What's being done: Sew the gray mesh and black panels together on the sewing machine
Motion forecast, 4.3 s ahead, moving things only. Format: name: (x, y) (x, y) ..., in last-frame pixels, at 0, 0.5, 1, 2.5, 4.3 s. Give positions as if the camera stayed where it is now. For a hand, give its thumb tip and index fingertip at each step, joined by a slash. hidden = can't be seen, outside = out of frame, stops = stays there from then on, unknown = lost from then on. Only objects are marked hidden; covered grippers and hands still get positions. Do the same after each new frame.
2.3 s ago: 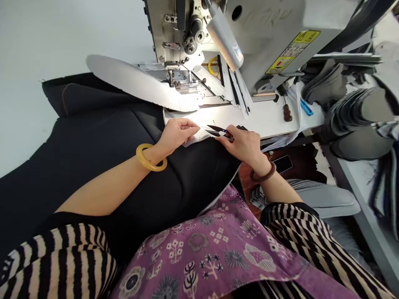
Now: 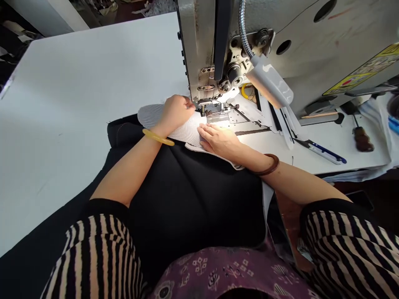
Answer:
right hand: (200, 142)/(197, 128) (200, 141)/(197, 129) (200, 141)/(197, 128) (203, 110)/(206, 116) (197, 140)/(190, 131)

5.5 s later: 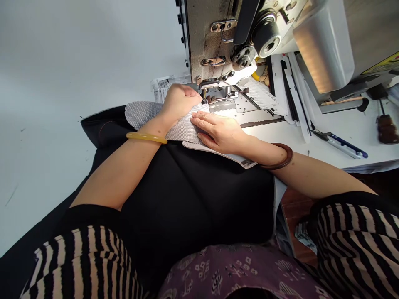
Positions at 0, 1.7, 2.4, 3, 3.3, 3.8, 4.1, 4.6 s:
large black fabric panel: (176, 196) (176, 196) (176, 196) (176, 196) (176, 196) (176, 196) (174, 194) (183, 206)
left hand: (198, 100)/(200, 101) (199, 100)/(201, 102) (199, 101)/(200, 104) (198, 105)/(202, 109) (200, 114)/(202, 119) (192, 111)/(202, 111) (190, 112)/(200, 111) (192, 125)/(199, 120)
right hand: (198, 134)/(188, 122) (198, 134)/(189, 121) (209, 100)/(203, 101) (261, 129)/(266, 131) (248, 131)/(247, 134) (213, 133)/(209, 129) (204, 155)/(188, 154) (209, 165)/(207, 169)

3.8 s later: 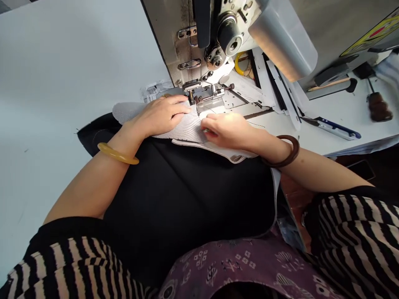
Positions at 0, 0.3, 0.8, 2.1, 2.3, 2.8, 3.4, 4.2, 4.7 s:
gray oval mesh panel: (171, 129) (169, 126) (167, 134) (171, 128) (171, 128) (171, 127) (171, 127) (170, 127) (156, 127)
large black fabric panel: (168, 195) (171, 196) (181, 206) (174, 205) stops
left hand: (182, 114)/(192, 112) (180, 115)/(191, 112) (184, 127)/(190, 121) (186, 120)/(194, 114) (185, 121)/(194, 114) (185, 119)/(193, 112) (186, 121)/(196, 114) (188, 121)/(197, 114) (186, 110)/(187, 112)
right hand: (205, 132)/(201, 129) (198, 155)/(182, 156) (203, 164)/(202, 168) (206, 106)/(208, 109) (205, 107)/(211, 110) (199, 109)/(209, 112) (218, 63)/(212, 106) (200, 116)/(206, 121) (239, 113)/(236, 117)

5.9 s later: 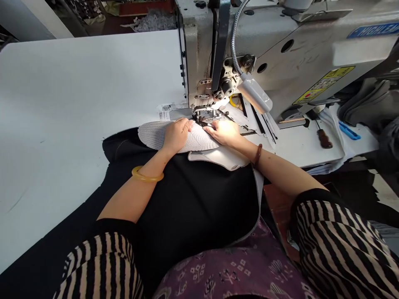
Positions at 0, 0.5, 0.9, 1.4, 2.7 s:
blue-handled thread snips: (206, 125) (286, 139) (299, 147) stops
gray oval mesh panel: (180, 137) (175, 130) (147, 114) (151, 114) (167, 129)
large black fabric panel: (175, 206) (170, 208) (166, 201) (166, 196) (179, 202)
left hand: (189, 120)/(188, 131) (199, 153)/(205, 146) (175, 120)/(177, 120) (177, 114)/(180, 116) (192, 139)/(192, 144)
right hand: (203, 127)/(212, 132) (278, 142)/(287, 144) (243, 139)/(240, 136) (194, 149)/(191, 152) (200, 149)/(200, 155)

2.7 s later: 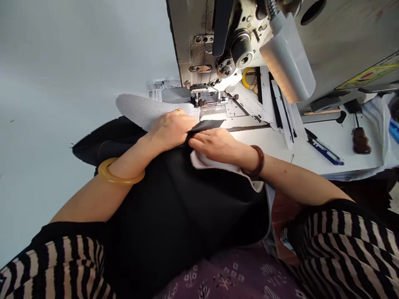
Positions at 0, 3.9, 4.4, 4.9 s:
gray oval mesh panel: (156, 113) (161, 79) (158, 72) (161, 73)
large black fabric panel: (168, 198) (160, 180) (168, 187) (159, 177)
left hand: (187, 128)/(188, 134) (189, 118)/(190, 122) (197, 119)/(197, 124) (194, 119)/(197, 123)
right hand: (196, 142)/(196, 147) (206, 130)/(204, 132) (204, 133)/(201, 133) unknown

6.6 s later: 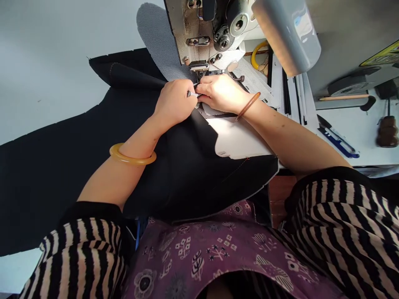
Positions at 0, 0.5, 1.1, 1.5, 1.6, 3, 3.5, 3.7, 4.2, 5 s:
gray oval mesh panel: (162, 47) (162, 47) (165, 48) (163, 48) (160, 45) (160, 45) (159, 36) (159, 36) (158, 41) (164, 30)
large black fabric panel: (122, 133) (121, 138) (121, 139) (121, 142) (123, 138) (133, 129) (125, 124) (127, 124) (132, 119) (122, 108)
left hand: (190, 97)/(192, 102) (192, 98)/(192, 105) (188, 99)/(189, 103) (189, 100)/(192, 103) (194, 96)/(198, 96) (196, 100)/(203, 103) (198, 101)/(200, 106) (199, 102)/(199, 107) (193, 99)/(201, 101) (198, 101)/(198, 105)
right hand: (200, 97)/(197, 96) (203, 94)/(196, 94) (199, 99)/(201, 103) (198, 112)/(198, 107) (199, 111)/(200, 112) (203, 111)/(198, 112) (200, 111)/(200, 113) (201, 112)/(199, 114) (204, 113)/(200, 116) (198, 117)/(198, 114)

